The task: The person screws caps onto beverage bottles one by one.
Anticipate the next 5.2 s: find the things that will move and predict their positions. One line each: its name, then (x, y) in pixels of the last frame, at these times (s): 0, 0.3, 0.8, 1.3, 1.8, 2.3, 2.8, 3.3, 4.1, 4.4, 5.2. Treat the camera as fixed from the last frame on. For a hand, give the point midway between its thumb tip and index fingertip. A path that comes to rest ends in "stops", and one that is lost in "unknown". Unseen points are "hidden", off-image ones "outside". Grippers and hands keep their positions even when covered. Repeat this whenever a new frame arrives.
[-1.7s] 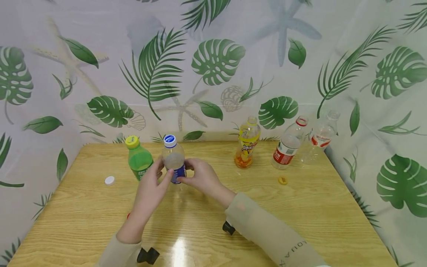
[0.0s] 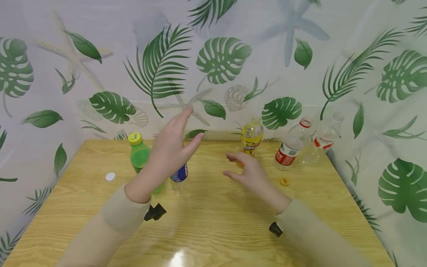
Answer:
left hand: (206, 121) (218, 116) (236, 120) (243, 126) (248, 135) (249, 139) (249, 140) (256, 139) (257, 139) (257, 139) (256, 142)
right hand: (231, 161) (243, 162) (264, 165) (276, 168) (280, 171) (281, 174) (281, 176) (281, 177) stops

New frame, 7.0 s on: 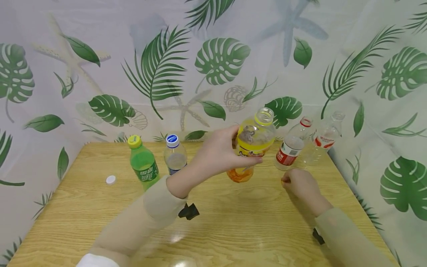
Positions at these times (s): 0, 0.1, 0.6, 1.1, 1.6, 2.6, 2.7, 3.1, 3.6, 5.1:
yellow-labeled iced tea bottle: (252, 145) (250, 146) (240, 161) (232, 183) (227, 198) (217, 205) stops
orange bottle cap: (284, 181) (284, 180) (284, 180) (284, 181) (283, 180) (284, 180) (284, 180) (284, 181) (284, 181) (273, 161)
left hand: (260, 149) (258, 149) (249, 161) (243, 181) (237, 193) (229, 198) stops
right hand: (284, 179) (284, 180) (284, 179) (283, 179) (284, 180) (284, 180) (284, 180) (284, 180) (283, 180) (277, 163)

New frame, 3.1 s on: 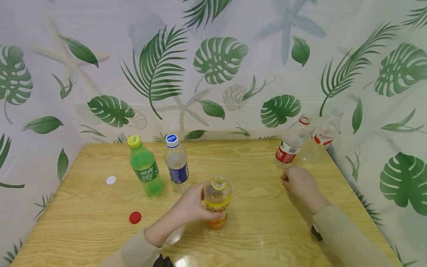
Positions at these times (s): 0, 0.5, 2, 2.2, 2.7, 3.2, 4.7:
orange bottle cap: (284, 179) (283, 179) (272, 159) (269, 156) (255, 151) (240, 155) (218, 183)
right hand: (283, 178) (283, 178) (276, 161) (273, 156) (258, 149) (245, 152) (225, 181)

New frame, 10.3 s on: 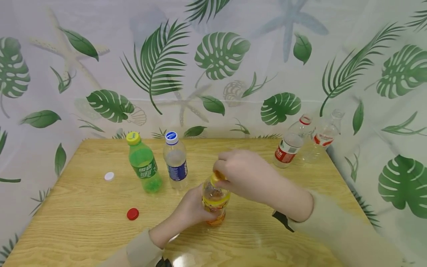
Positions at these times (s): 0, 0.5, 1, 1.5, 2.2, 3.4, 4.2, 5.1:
right hand: (225, 178) (224, 178) (226, 179) (224, 178) (224, 179) (229, 191) (228, 193) (227, 186)

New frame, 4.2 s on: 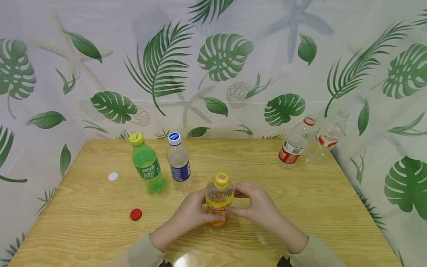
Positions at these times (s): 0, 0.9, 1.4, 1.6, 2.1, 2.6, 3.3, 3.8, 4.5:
yellow-labeled iced tea bottle: (220, 202) (218, 194) (215, 176) (214, 171) (209, 169) stops
orange bottle cap: (222, 179) (220, 172) (217, 155) (216, 150) (208, 145) (211, 142) stops
left hand: (230, 200) (224, 191) (220, 177) (218, 173) (214, 172) (213, 169) (212, 170) (210, 171) (209, 172)
right hand: (231, 195) (230, 187) (227, 172) (226, 168) (222, 165) (222, 162) stops

